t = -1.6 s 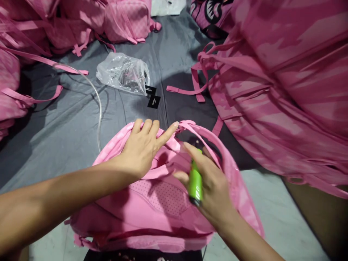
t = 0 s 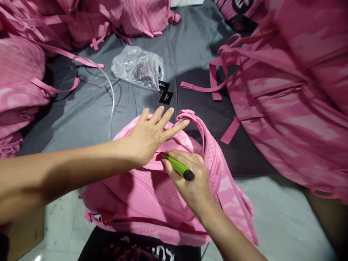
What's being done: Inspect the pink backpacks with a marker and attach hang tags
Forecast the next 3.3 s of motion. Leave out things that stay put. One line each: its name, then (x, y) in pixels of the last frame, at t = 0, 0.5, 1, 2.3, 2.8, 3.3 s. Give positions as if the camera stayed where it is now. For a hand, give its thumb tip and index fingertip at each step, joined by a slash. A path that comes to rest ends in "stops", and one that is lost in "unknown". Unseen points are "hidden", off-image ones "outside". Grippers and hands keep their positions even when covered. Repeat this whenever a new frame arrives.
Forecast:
pink camouflage backpack: (163, 188) (178, 201) (175, 190) (163, 185) (155, 185) (152, 183)
green marker: (178, 166) (175, 170) (177, 166) (162, 170) (157, 171) (159, 175)
left hand: (153, 146)/(183, 120) (136, 139)/(165, 119) (130, 139)/(160, 114) (117, 140)/(131, 107) (137, 168)/(137, 150) (129, 159)/(135, 156)
right hand: (164, 160)/(163, 156) (163, 161)/(161, 160) (165, 159)/(163, 159) (148, 163)/(145, 162) (160, 172)/(149, 153) (162, 176)/(148, 156)

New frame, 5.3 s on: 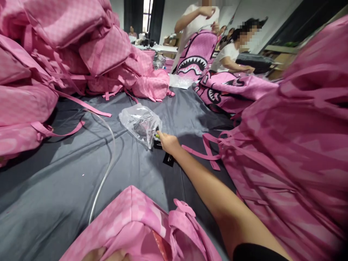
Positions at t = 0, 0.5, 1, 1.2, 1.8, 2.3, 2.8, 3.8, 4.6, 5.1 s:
pink camouflage backpack: hidden hidden (137, 248) outside hidden outside outside outside outside outside
small black tag: (158, 145) (158, 145) (154, 146) (165, 148) outside hidden hidden hidden hidden hidden
right hand: (162, 141)/(158, 135) (151, 132)/(151, 124) (157, 148)/(159, 145) (166, 150)/(162, 150) outside outside (111, 256)/(109, 260) outside outside outside/(151, 260)

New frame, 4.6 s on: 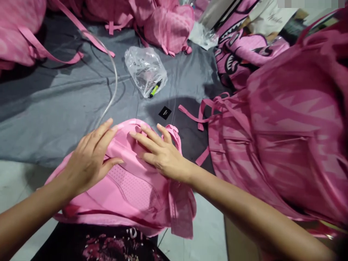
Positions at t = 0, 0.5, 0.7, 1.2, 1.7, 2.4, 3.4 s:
pink camouflage backpack: (128, 181) (140, 173) (150, 158) (104, 121) (103, 114) (107, 122) (107, 120)
left hand: (121, 156)/(118, 128) (123, 135)/(109, 126) (131, 107)/(115, 119) (114, 99)/(97, 79) (109, 101)/(93, 87) (113, 99)/(92, 87) (129, 103)/(104, 83)
right hand: (143, 157)/(142, 158) (143, 149)/(140, 153) (154, 132)/(152, 138) (138, 112)/(135, 117) (135, 120)/(131, 126) (136, 138)/(130, 142) (133, 136)/(127, 138)

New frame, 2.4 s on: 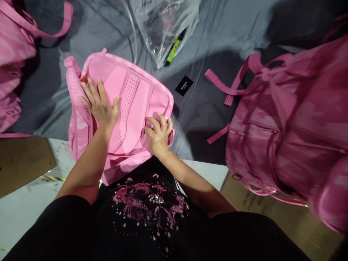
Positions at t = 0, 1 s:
left hand: (121, 97)/(99, 81) (138, 97)/(109, 77)

